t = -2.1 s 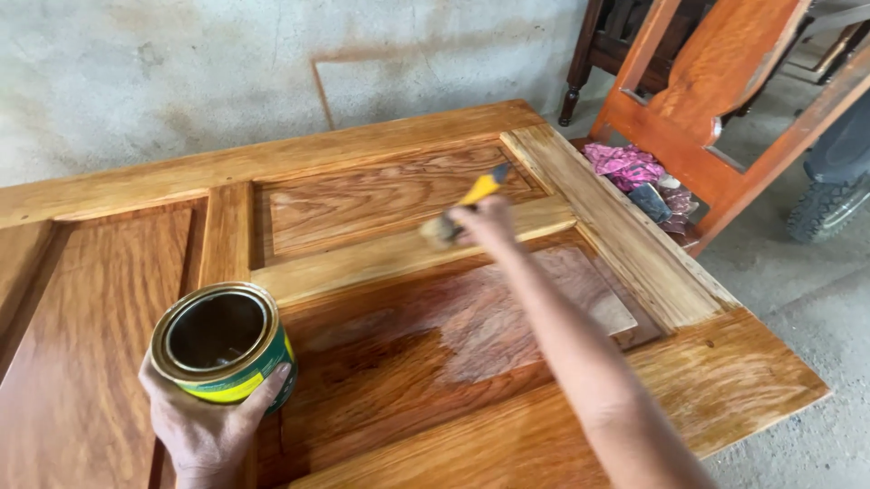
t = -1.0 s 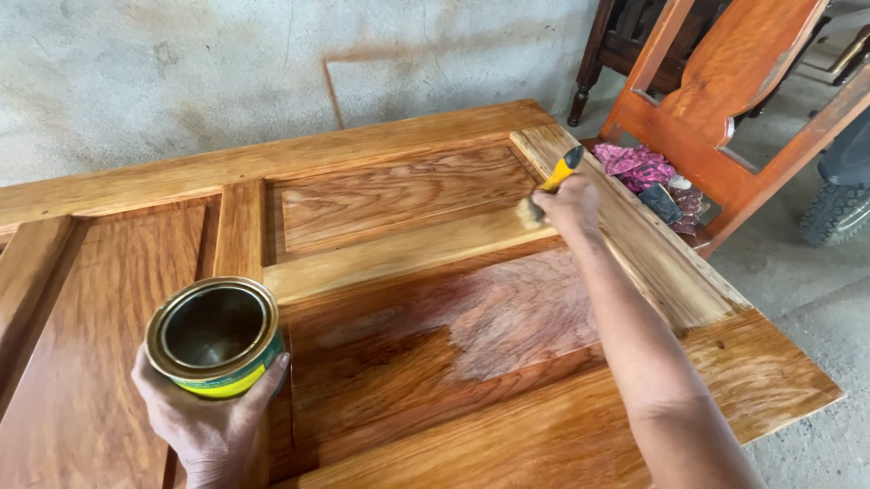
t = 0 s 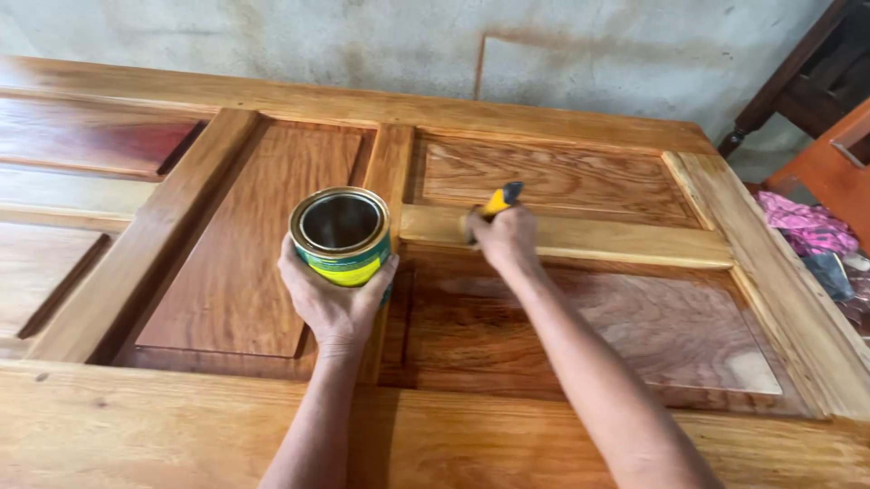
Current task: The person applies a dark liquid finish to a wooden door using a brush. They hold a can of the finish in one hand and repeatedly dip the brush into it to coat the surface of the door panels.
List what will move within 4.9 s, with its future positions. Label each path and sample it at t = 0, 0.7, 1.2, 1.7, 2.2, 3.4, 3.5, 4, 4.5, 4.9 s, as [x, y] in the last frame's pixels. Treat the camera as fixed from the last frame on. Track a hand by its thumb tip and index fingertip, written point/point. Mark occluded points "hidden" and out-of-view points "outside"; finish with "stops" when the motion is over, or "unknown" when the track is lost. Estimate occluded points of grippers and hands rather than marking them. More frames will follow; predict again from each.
open green and yellow can: [341, 238] [344, 238] [342, 238] [339, 241] [339, 238] [351, 247] stops
yellow-handled paintbrush: [491, 211] [437, 190] [480, 198] [620, 213] [542, 231] [711, 254] [749, 257] [758, 241] [773, 275] outside
left hand: [390, 258]/[296, 227] [394, 261]/[298, 226] [391, 261]/[297, 227] [390, 261]/[291, 228] [386, 259]/[292, 231] [392, 270]/[318, 235] [390, 268]/[319, 235] [386, 275]/[324, 244] [377, 274]/[335, 251] [385, 274]/[345, 253]
right hand: [471, 215]/[478, 222] [425, 194]/[428, 202] [462, 196]/[468, 201] [603, 212]/[611, 218] [521, 232]/[532, 234] [690, 251]/[702, 248] [727, 253]/[743, 253] [735, 247]/[758, 241] [747, 284]/[766, 279] [849, 360]/[853, 352]

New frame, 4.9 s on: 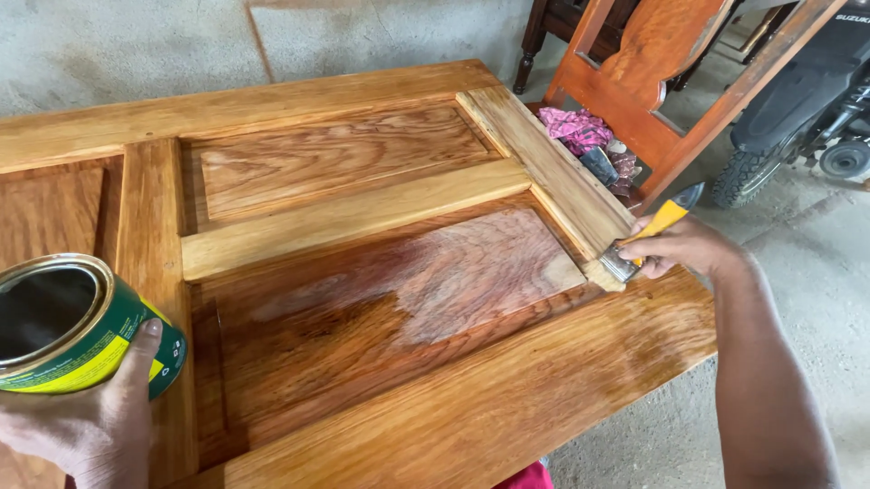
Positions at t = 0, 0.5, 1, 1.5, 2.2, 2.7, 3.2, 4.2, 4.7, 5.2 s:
open green and yellow can: [78, 330] [88, 334] [109, 339] [103, 336] [105, 333] [119, 335] [123, 334] [130, 347] [131, 348] [107, 340]
yellow-handled paintbrush: [644, 236] [577, 188] [618, 245] [584, 237] [588, 242] [571, 240] [567, 253] [589, 279] [582, 256] [572, 266]
left hand: [148, 336]/[68, 333] [139, 342]/[115, 336] [134, 332]/[118, 314] [135, 331]/[115, 316] [139, 327]/[121, 318] [145, 324]/[128, 317] [147, 325]/[130, 316] [131, 325]/[128, 319] [132, 326]/[128, 322] [127, 332]/[117, 323]
right hand: [623, 251]/[627, 242] [557, 195]/[563, 190] [592, 254]/[605, 256] [573, 250]/[583, 245] [578, 253]/[591, 243] [565, 255]/[577, 236] [584, 269]/[594, 264] [592, 283]/[597, 283] [573, 276]/[571, 267] [566, 275]/[580, 266]

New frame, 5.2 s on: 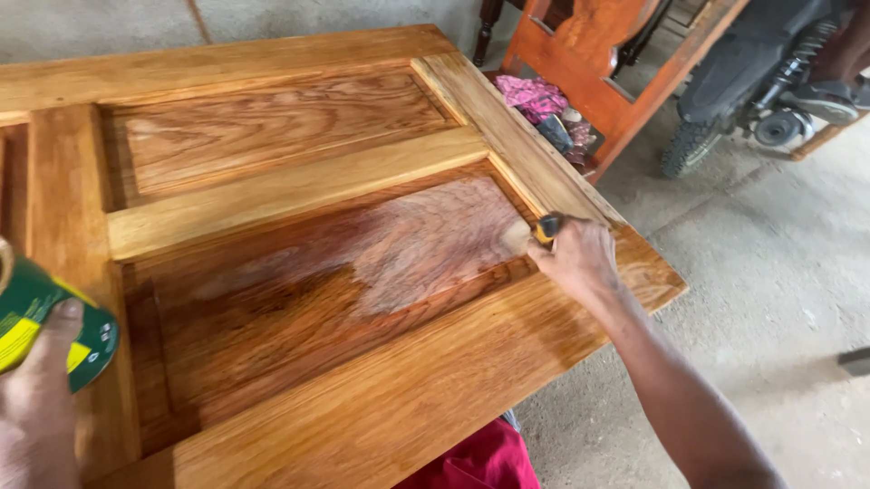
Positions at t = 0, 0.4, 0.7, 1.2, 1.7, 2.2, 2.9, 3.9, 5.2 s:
open green and yellow can: [46, 318] [1, 304] [3, 301] [20, 301] [10, 301] outside stops
yellow-handled paintbrush: [542, 234] [505, 240] [580, 213] [483, 268] [587, 210] [482, 241] [528, 204] [526, 195] [426, 170]
left hand: [70, 308]/[57, 299] [83, 313]/outside [81, 309]/outside [90, 300]/[27, 301] [83, 316]/[4, 310] [79, 303]/[2, 307] [77, 303]/[11, 301] [92, 309]/outside [106, 310]/outside
right hand: [536, 242]/[550, 233] [487, 249]/[490, 246] [564, 215]/[573, 212] [471, 267]/[485, 264] [568, 218]/[583, 210] [482, 243]/[491, 241] [512, 219]/[528, 204] [517, 206]/[535, 204] [402, 177]/[411, 184]

